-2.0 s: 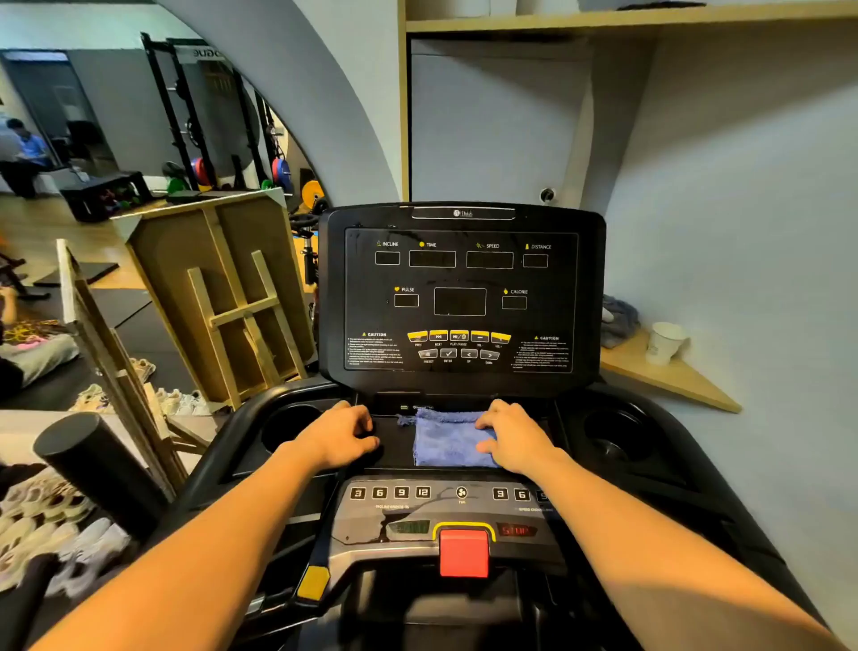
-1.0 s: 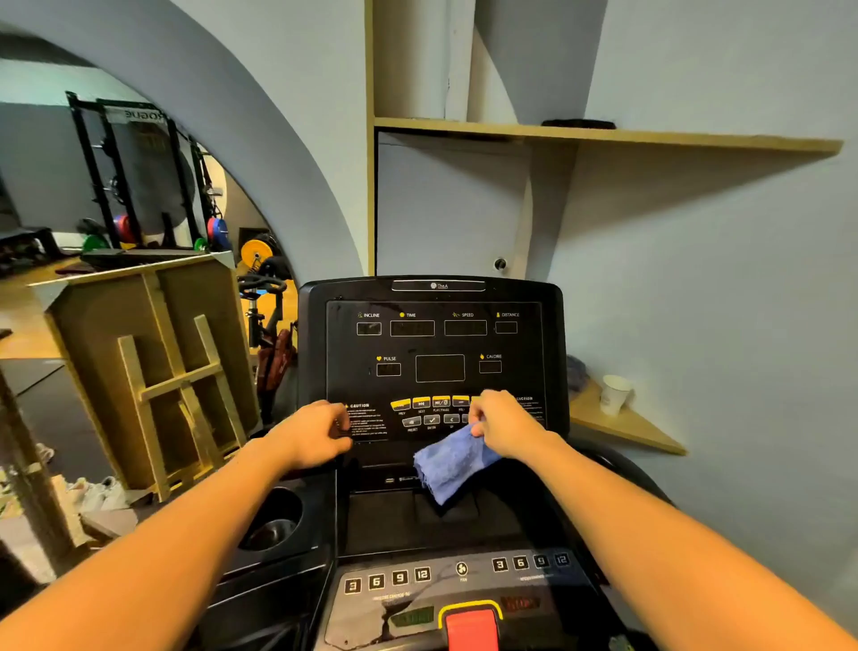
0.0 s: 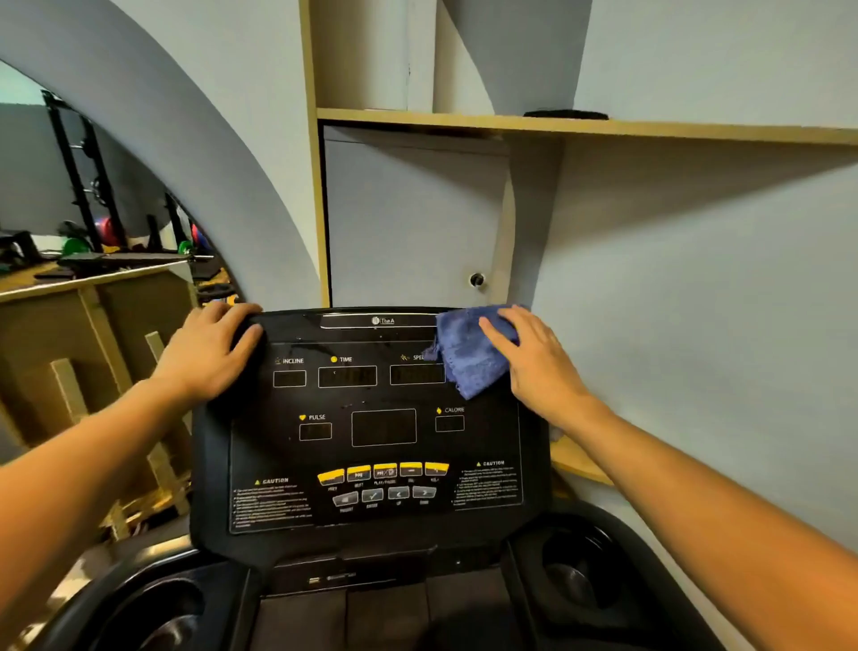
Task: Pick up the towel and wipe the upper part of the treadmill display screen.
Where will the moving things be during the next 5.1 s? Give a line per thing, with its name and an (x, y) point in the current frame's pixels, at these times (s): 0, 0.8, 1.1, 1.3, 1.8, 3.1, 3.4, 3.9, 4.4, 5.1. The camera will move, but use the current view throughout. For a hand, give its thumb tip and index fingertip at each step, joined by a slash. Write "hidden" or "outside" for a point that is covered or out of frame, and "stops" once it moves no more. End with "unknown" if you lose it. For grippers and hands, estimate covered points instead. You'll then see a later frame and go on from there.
blue towel: (473, 348) (487, 362) (492, 408) (493, 457) (490, 495) (482, 345) (437, 344) (303, 346) (239, 361) (252, 471)
left hand: (254, 331)/(250, 313) (227, 355)/(216, 307) (219, 393)/(190, 346) (216, 400)/(186, 353) (216, 399)/(185, 352) (216, 396)/(184, 350) (214, 398)/(182, 349) (189, 395)/(174, 349) (170, 387)/(195, 352) (196, 386)/(186, 340)
right hand: (517, 365)/(491, 322) (479, 381)/(494, 339) (484, 435)/(500, 389) (486, 484)/(501, 431) (491, 511)/(506, 468) (457, 339)/(493, 311) (403, 331)/(441, 301) (255, 351)/(286, 303) (193, 386)/(212, 331) (193, 525)/(206, 464)

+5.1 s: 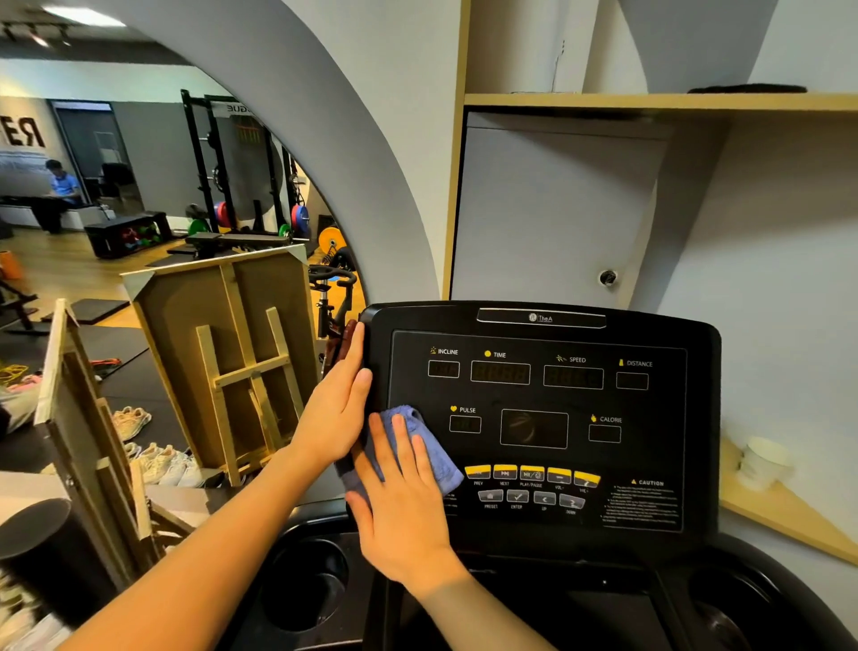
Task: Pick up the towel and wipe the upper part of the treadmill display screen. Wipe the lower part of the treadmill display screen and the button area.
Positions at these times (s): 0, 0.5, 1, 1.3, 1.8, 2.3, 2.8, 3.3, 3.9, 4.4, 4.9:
blue towel: (402, 454) (406, 519) (419, 530) (441, 519) (527, 523) (599, 529) (641, 528) (646, 448) (641, 361) (578, 345) (463, 349)
left hand: (369, 368)/(358, 322) (380, 383)/(361, 335) (385, 389)/(362, 340) (387, 389)/(363, 340) (389, 391)/(364, 341) (388, 393)/(364, 342) (389, 391)/(365, 338) (390, 390)/(365, 338) (388, 390)/(363, 339) stops
right hand: (353, 496)/(363, 441) (374, 575)/(384, 500) (408, 581)/(417, 513) (434, 586)/(444, 518) (526, 589)/(533, 524) (596, 593)/(600, 524) (651, 565)/(647, 523) (634, 477)/(652, 428) (611, 371)/(648, 336) (544, 355)/(581, 318) (437, 368)/(464, 320)

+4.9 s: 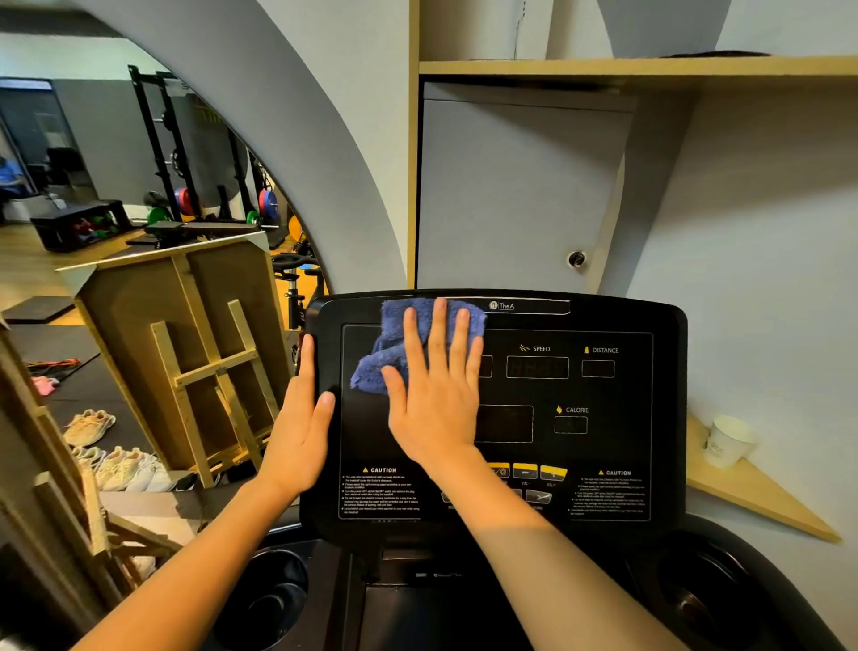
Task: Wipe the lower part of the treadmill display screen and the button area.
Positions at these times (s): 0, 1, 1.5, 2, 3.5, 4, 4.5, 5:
blue towel: (420, 344) (407, 445) (470, 475) (533, 441) (404, 456) (441, 508) (512, 514) (594, 513)
right hand: (392, 365)/(419, 312) (393, 485)/(411, 418) (467, 506)/(476, 443) (538, 498)/(543, 413) (397, 509)/(405, 440) (444, 547)/(442, 495) (526, 553)/(520, 503) (601, 543)/(596, 501)

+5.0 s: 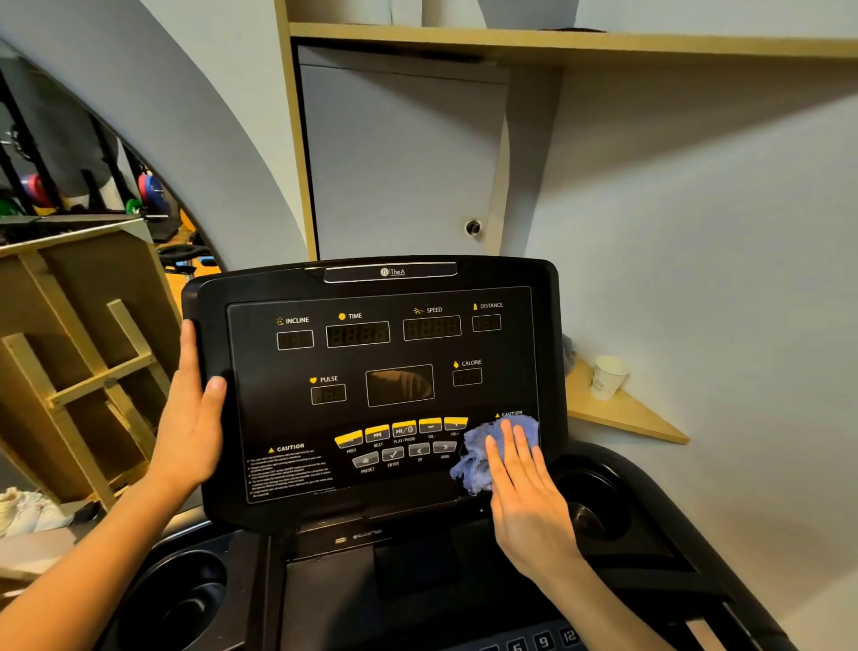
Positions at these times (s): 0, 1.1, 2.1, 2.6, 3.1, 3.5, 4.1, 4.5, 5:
blue towel: (495, 452) (520, 293) (215, 341) (257, 460) (346, 473) (424, 462) (506, 440) (522, 354) (497, 295)
left hand: (223, 372)/(183, 319) (208, 425)/(180, 376) (142, 472)/(158, 426) (190, 391)/(176, 337) (240, 391)/(189, 335) (242, 390)/(192, 337) (239, 391)/(194, 336) (238, 391)/(193, 333) (234, 387)/(195, 335)
right hand: (500, 476)/(496, 442) (497, 306)/(523, 273) (204, 381)/(190, 319) (255, 497)/(226, 443) (375, 508)/(335, 468) (447, 493)/(411, 453) (512, 473)/(496, 421) (510, 370)/(513, 325) (481, 315)/(494, 271)

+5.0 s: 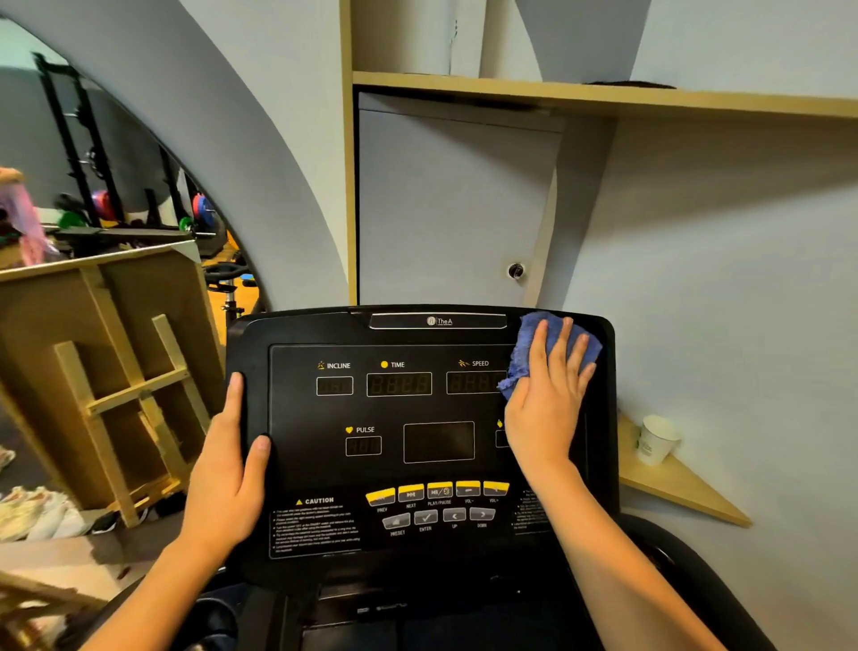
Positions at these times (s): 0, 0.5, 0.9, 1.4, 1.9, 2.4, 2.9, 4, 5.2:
blue towel: (550, 352) (409, 344) (314, 368) (293, 426) (321, 488) (435, 513) (530, 469) (418, 391) (451, 459)
left hand: (271, 434)/(239, 375) (265, 432)/(235, 376) (262, 432)/(234, 377) (269, 436)/(238, 379) (262, 440)/(237, 378) (269, 440)/(238, 377) (269, 439)/(238, 377) (266, 438)/(235, 378) (257, 499)/(209, 429)
right hand: (531, 372)/(548, 326) (374, 375)/(397, 318) (287, 414)/(292, 343) (283, 472)/(274, 408) (316, 578)/(315, 468) (422, 549)/(428, 491) (500, 517)/(521, 431) (386, 445)/(403, 365) (446, 500)/(441, 441)

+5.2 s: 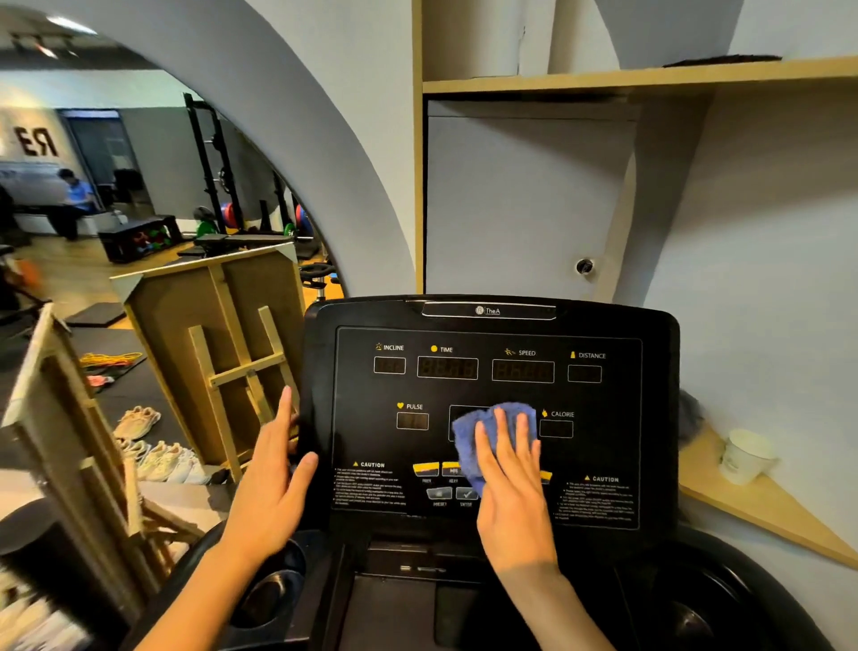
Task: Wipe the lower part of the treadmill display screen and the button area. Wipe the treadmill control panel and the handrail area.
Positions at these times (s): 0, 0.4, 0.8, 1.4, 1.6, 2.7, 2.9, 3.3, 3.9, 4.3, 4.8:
blue towel: (493, 440) (562, 455) (670, 538) outside outside outside outside outside outside outside outside
left hand: (318, 450)/(285, 389) (300, 508)/(279, 442) (293, 566)/(279, 494) outside/(278, 621) outside outside outside outside outside outside outside
right hand: (487, 479)/(483, 422) (557, 494)/(554, 436) (678, 588)/(677, 506) outside outside outside outside outside outside outside outside

